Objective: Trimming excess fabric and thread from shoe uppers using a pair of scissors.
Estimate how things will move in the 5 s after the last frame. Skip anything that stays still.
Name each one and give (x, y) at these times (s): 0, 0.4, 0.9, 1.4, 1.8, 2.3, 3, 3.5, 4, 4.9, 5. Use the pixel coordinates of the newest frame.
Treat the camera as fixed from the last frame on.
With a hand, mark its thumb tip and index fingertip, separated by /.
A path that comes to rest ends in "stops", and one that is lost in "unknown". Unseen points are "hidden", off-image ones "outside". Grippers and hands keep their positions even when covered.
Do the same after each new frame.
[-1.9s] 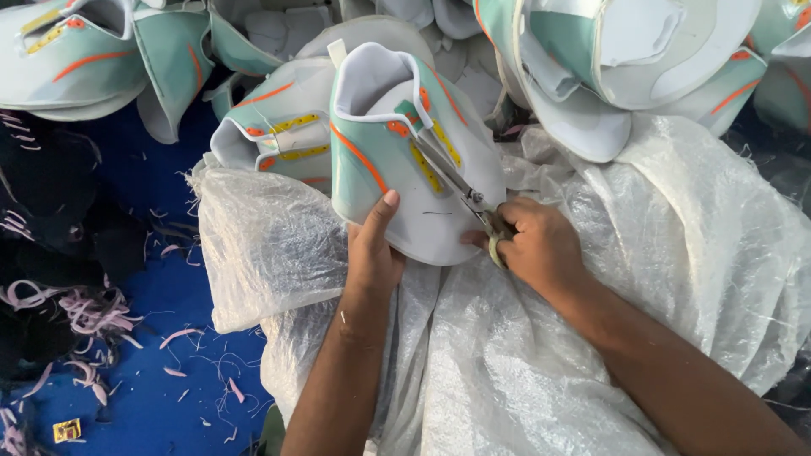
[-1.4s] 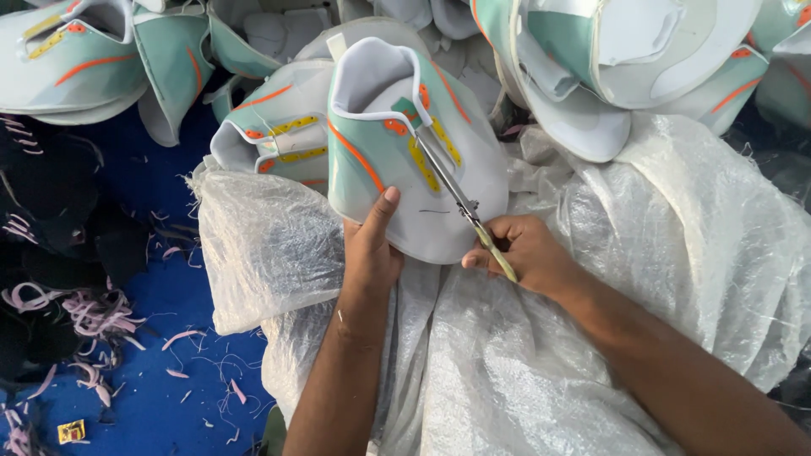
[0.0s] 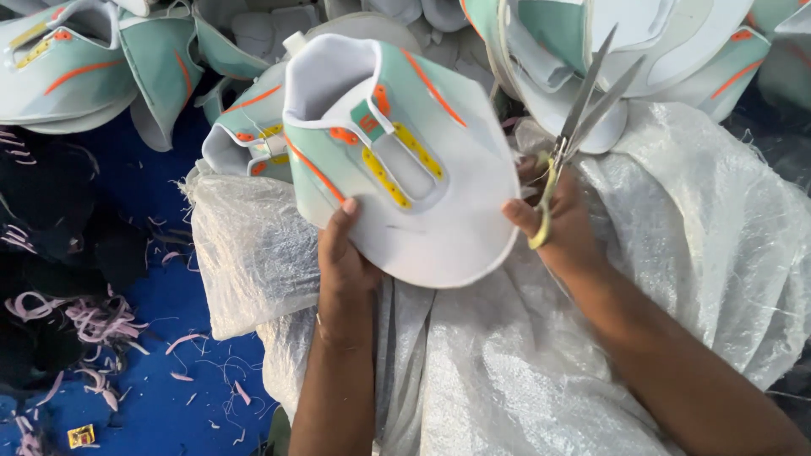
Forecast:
scissors with yellowish handles: (560, 155) (562, 187) (465, 229) (431, 231) (431, 227) (444, 206) (473, 170) (468, 187) (449, 220) (448, 220) (453, 206)
mint and white shoe upper: (403, 165) (469, 171) (400, 175) (339, 156) (338, 152) (395, 153) (399, 145) stops
left hand: (356, 206)/(360, 163) (448, 235)/(415, 161) (328, 204)/(367, 173) (340, 214)/(314, 170) (343, 217)/(315, 176) (367, 197)/(344, 163) (427, 185)/(408, 145) (402, 153)/(402, 150) (392, 148)/(389, 146) (380, 146)/(380, 146) (381, 149)/(376, 143)
right hand: (507, 209)/(512, 181) (502, 238)/(482, 188) (449, 278)/(450, 246) (442, 280)/(463, 253) (441, 276)/(469, 254) (448, 259)/(452, 247) (478, 206)/(461, 228) (476, 211)/(462, 242) (479, 226)/(463, 270) (468, 225)/(458, 262) (482, 220)/(461, 261)

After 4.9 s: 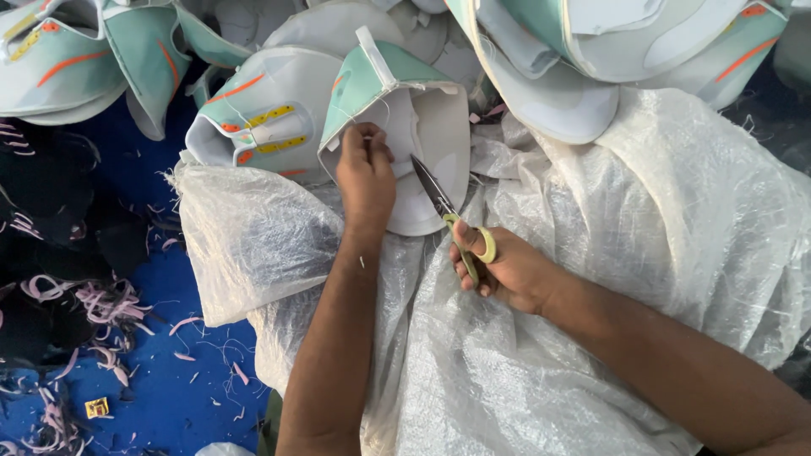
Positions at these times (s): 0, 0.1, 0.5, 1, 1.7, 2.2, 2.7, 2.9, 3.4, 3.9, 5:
scissors with yellowish handles: (449, 215) (454, 201) (440, 219) (434, 222) (462, 179) (486, 166) (546, 139) (546, 135) (528, 130) (519, 139) (550, 155)
mint and white shoe upper: (398, 134) (398, 133) (403, 133) (402, 134) (399, 134) (350, 95) (388, 141) (386, 139) (396, 155) (393, 159) (433, 178)
left hand: (380, 136)/(380, 136) (381, 140)/(375, 133) (376, 141)/(374, 142) (380, 142)/(379, 143) (346, 148)/(352, 143) (306, 168)/(281, 141) (323, 177)/(330, 141) (311, 190)/(331, 137) (275, 197)/(331, 142) (266, 194)/(347, 137) (361, 202)/(398, 163)
right hand: (468, 221)/(459, 258) (483, 217)/(462, 258) (464, 226)/(450, 271) (448, 233)/(450, 269) (449, 229)/(455, 237) (466, 214)/(469, 218) (507, 180)/(501, 173) (492, 181)/(498, 173) (488, 188)/(496, 182) (483, 190)/(489, 185) (490, 192)/(529, 164)

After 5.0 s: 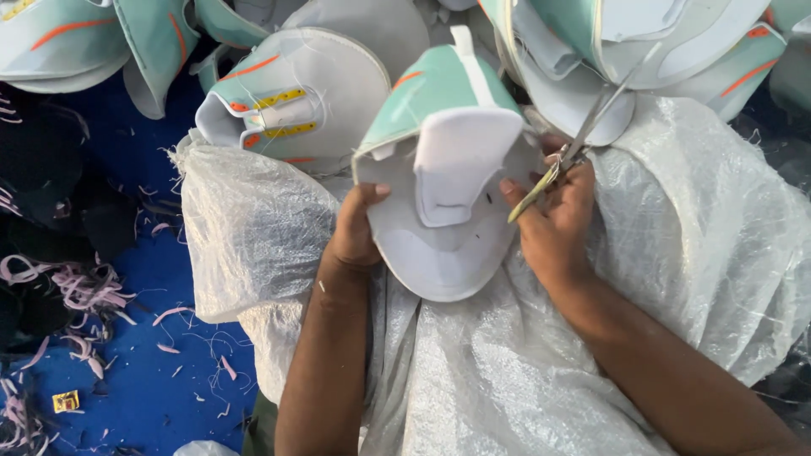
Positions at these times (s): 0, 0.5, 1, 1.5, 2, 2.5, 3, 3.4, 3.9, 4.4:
scissors with yellowish handles: (568, 155) (595, 134) (592, 128) (568, 133) (524, 192) (449, 222) (454, 215) (454, 195) (560, 172) (540, 148)
mint and white shoe upper: (446, 172) (459, 166) (463, 182) (455, 196) (460, 217) (452, 212) (447, 207) (446, 200) (433, 195) (443, 221)
left hand: (379, 188)/(414, 154) (407, 165)/(339, 109) (376, 167)/(386, 144) (343, 152)/(384, 158) (447, 218)/(442, 235) (318, 171)/(352, 179) (291, 190)/(314, 170) (380, 185)/(357, 136) (352, 181)/(345, 160) (447, 214)/(447, 180)
right hand: (505, 188)/(546, 162) (527, 178)/(549, 163) (526, 177)/(544, 162) (514, 183)/(528, 168) (487, 227)/(497, 204) (444, 283)/(470, 254) (460, 253)/(486, 242) (470, 238)/(475, 231) (518, 179)/(542, 175) (508, 181)/(516, 175)

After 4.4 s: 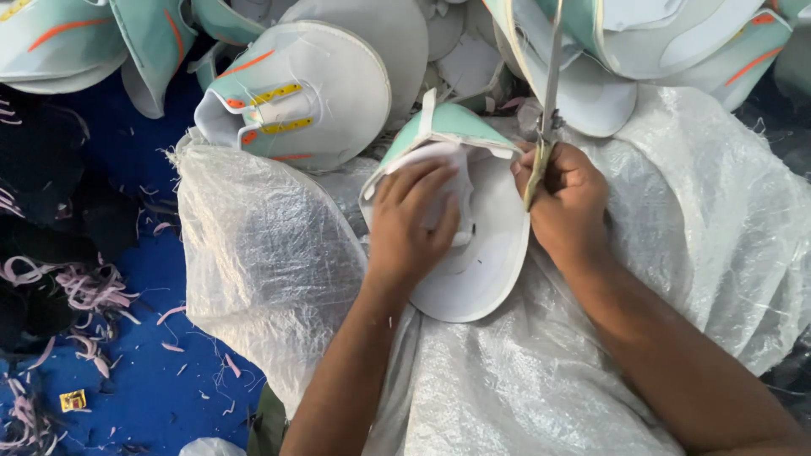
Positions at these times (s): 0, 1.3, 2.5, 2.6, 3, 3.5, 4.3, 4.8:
scissors with yellowish handles: (546, 132) (465, 229) (470, 210) (470, 211) (471, 206) (474, 212) (503, 156) (474, 207)
mint and white shoe upper: (449, 209) (313, 313) (361, 306) (362, 303) (375, 306) (360, 304) (523, 297) (314, 242)
left hand: (452, 201)/(451, 167) (379, 211)/(394, 174) (384, 274)/(393, 245) (385, 277)/(395, 248) (392, 287)/(401, 257) (407, 252)/(418, 217) (459, 242)/(457, 182) (419, 199)/(415, 167)
right hand: (514, 167)/(522, 160) (476, 295)/(494, 229) (479, 248)/(505, 232) (481, 251)/(507, 235) (488, 245)/(507, 236) (475, 264)/(496, 226) (484, 223)/(480, 209) (462, 260)/(500, 231)

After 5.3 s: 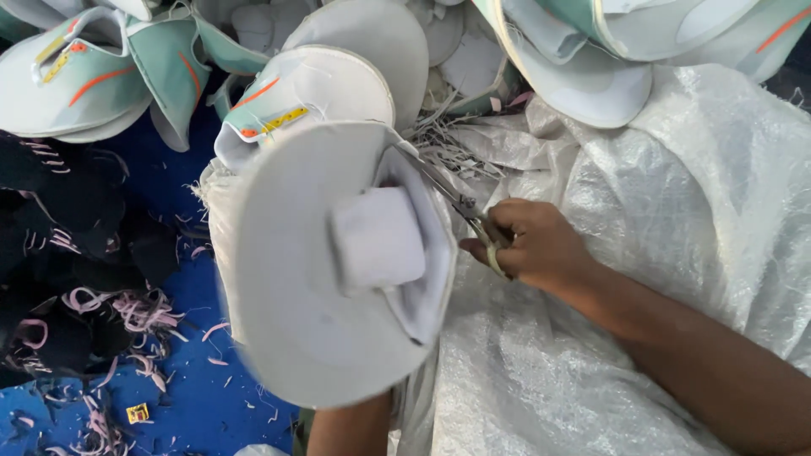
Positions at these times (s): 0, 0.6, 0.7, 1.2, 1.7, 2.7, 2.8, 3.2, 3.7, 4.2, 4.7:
scissors with yellowish handles: (465, 206) (462, 197) (473, 193) (497, 153) (506, 174) (465, 192) (459, 196) (452, 204) (453, 192) (455, 189) (449, 194)
mint and white shoe upper: (340, 260) (387, 246) (377, 229) (152, 156) (128, 189) stops
mint and white shoe upper: (565, 51) (565, 51) (565, 51) (565, 51) (565, 51) (358, 107) (353, 105) (353, 108) (358, 118) (371, 116) (372, 118)
left hand: (389, 197)/(396, 189) (327, 186)/(355, 181) (296, 188)/(331, 175) (143, 197)/(183, 126) (518, 97)/(510, 88) (348, 162)/(336, 153) (346, 160)/(339, 152) (354, 170)/(351, 165) (387, 168)/(375, 124) (383, 123)/(382, 113) (381, 130)/(384, 124)
right hand: (467, 253)/(501, 247) (469, 243)/(488, 255) (469, 235)/(482, 244) (479, 198)/(481, 217) (488, 224)/(498, 228) (463, 242)/(475, 253) (467, 256)/(477, 260) (448, 267)/(503, 253) (448, 253)/(483, 247) (459, 238)/(468, 250) (473, 210)/(473, 249)

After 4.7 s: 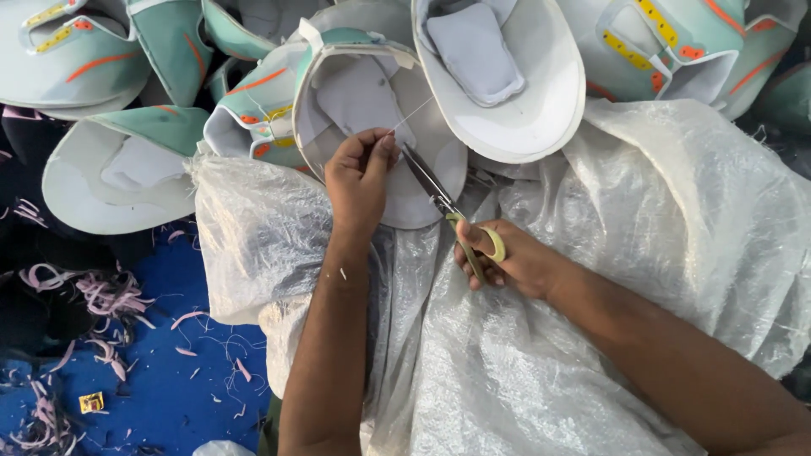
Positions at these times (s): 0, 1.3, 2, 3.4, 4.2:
scissors with yellowish handles: (446, 206) (486, 166) (483, 169) (451, 212) (461, 189)
mint and white shoe upper: (380, 127) (382, 128) (386, 126) (405, 154) (385, 126)
left hand: (386, 140)/(389, 135) (394, 153)/(392, 141) (287, 156)/(257, 153) (418, 214)/(364, 135) (406, 172)/(417, 123)
right hand: (469, 223)/(465, 262) (485, 207)/(478, 228) (476, 208)/(473, 229) (448, 253)/(466, 253) (455, 246)/(460, 248)

